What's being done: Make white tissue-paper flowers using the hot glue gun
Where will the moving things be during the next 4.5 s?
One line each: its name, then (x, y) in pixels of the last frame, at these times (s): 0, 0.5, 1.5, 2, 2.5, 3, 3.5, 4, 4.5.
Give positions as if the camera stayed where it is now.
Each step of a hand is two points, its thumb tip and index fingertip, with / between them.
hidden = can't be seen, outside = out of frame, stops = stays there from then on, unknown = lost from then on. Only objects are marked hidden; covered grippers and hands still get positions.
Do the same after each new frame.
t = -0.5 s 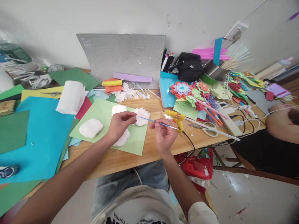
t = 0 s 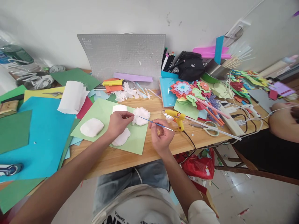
thin blue paintbrush: (156, 123) (153, 124) (146, 118) (141, 110) (156, 112) (159, 124) (161, 126) (161, 128) (159, 131)
left hand: (134, 117)/(134, 117) (134, 116)/(135, 116) (134, 118)/(135, 115) (135, 117)/(135, 116) (133, 117)/(135, 116) (134, 116)/(135, 116) (130, 113)/(131, 112) (143, 98)/(146, 97) (148, 94)/(149, 96)
right hand: (153, 125)/(152, 123) (150, 125)/(148, 123) (147, 119)/(146, 118) (143, 112)/(141, 113) (154, 114)/(153, 114) (157, 124)/(155, 123) (159, 127)/(157, 125) (160, 133)/(155, 126) (160, 134)/(152, 129)

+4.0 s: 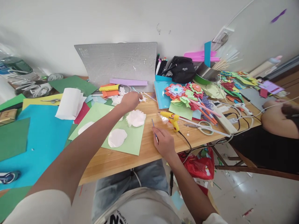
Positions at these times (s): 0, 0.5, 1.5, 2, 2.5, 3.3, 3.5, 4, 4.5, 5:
thin blue paintbrush: (155, 129) (149, 124) stops
yellow hot glue gun: (171, 117) (171, 117) (171, 117) (171, 117) (171, 117) (171, 118) (162, 127) (144, 127) stops
small white tissue petal: (143, 99) (147, 98) (154, 134) (149, 133) (134, 131) (128, 121) stops
left hand: (138, 101)/(141, 101) (143, 97)/(145, 99) (156, 135)/(153, 134) (150, 135)/(148, 130) (135, 130)/(133, 132) (128, 122)/(127, 123) stops
right hand: (155, 134)/(151, 128) (156, 136)/(148, 131) (166, 128)/(162, 128) (149, 133)/(149, 134) (168, 135)/(167, 134) (169, 123)/(170, 121) (160, 130)/(160, 127) (145, 132)/(145, 129) stops

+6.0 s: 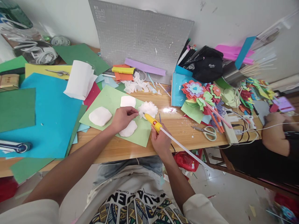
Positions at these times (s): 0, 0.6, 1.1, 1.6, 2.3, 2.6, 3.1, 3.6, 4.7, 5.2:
thin blue paintbrush: (160, 119) (160, 119) (160, 119) (160, 119) (160, 119) (160, 119) (164, 125) (169, 130) (155, 120) (154, 115)
yellow hot glue gun: (154, 123) (153, 124) (158, 127) (180, 128) (185, 116) stops
right hand: (153, 127)/(154, 124) (152, 128)/(154, 124) (156, 130)/(157, 127) (174, 131)/(172, 127) (180, 120)/(181, 118) (187, 130)/(194, 126) (166, 129)/(166, 130) (167, 132)/(164, 128) (153, 121)/(149, 119) (154, 116)/(149, 116)

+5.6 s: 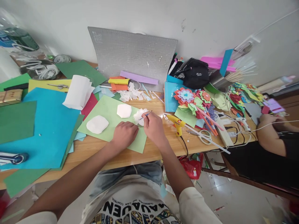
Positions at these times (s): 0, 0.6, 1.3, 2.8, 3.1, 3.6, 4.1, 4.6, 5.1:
thin blue paintbrush: (147, 114) (160, 126) (158, 131) stops
left hand: (136, 129)/(135, 131) (137, 133)/(137, 132) (137, 141)/(139, 132) (177, 142)/(182, 136) (176, 143)/(182, 137) (176, 143)/(183, 137) (176, 143)/(182, 137) (172, 147)/(178, 139) (141, 108)/(142, 106)
right hand: (146, 117)/(142, 117) (157, 127)/(153, 124) (161, 137)/(155, 132) (203, 134)/(200, 132) (201, 131)/(199, 131) (200, 134)/(197, 136) (199, 134)/(198, 133) (178, 131)/(182, 127) (174, 131)/(179, 127)

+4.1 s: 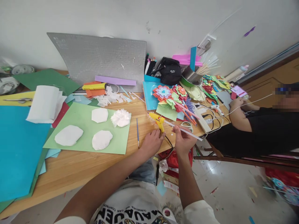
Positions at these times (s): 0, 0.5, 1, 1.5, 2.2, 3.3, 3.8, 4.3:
small white tissue petal: hidden hidden hidden hidden (133, 109) (125, 137) (122, 141) (122, 140)
left hand: (160, 140)/(165, 132) (156, 144)/(161, 136) (119, 112)/(121, 109) (132, 96)/(131, 95) (130, 109)/(131, 104) (125, 138)/(124, 134) (122, 141)/(121, 136) (121, 139)/(122, 132)
right hand: (176, 127)/(176, 126) (160, 128)/(164, 123) (156, 129)/(161, 124) (159, 135)/(164, 128) (149, 142)/(150, 135) (130, 144)/(128, 137) (123, 141)/(122, 142) (123, 139)/(122, 141)

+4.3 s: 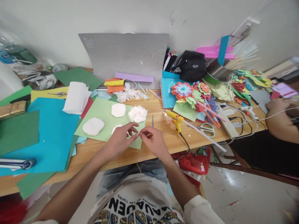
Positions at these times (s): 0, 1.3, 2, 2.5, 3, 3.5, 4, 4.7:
yellow hot glue gun: (176, 118) (176, 118) (159, 120) (164, 126) (154, 123) (149, 120) (149, 120) (151, 122)
small white tissue petal: (139, 134) (138, 114) stops
left hand: (139, 134)/(140, 127) (138, 113)/(138, 114) (135, 112)/(135, 114) stops
right hand: (140, 134)/(139, 136) (176, 123)/(181, 122) (161, 126)/(161, 125) (162, 132)/(163, 127) (153, 129)/(151, 125) (149, 126)/(149, 122) (149, 126)/(149, 123) (151, 128)/(151, 123)

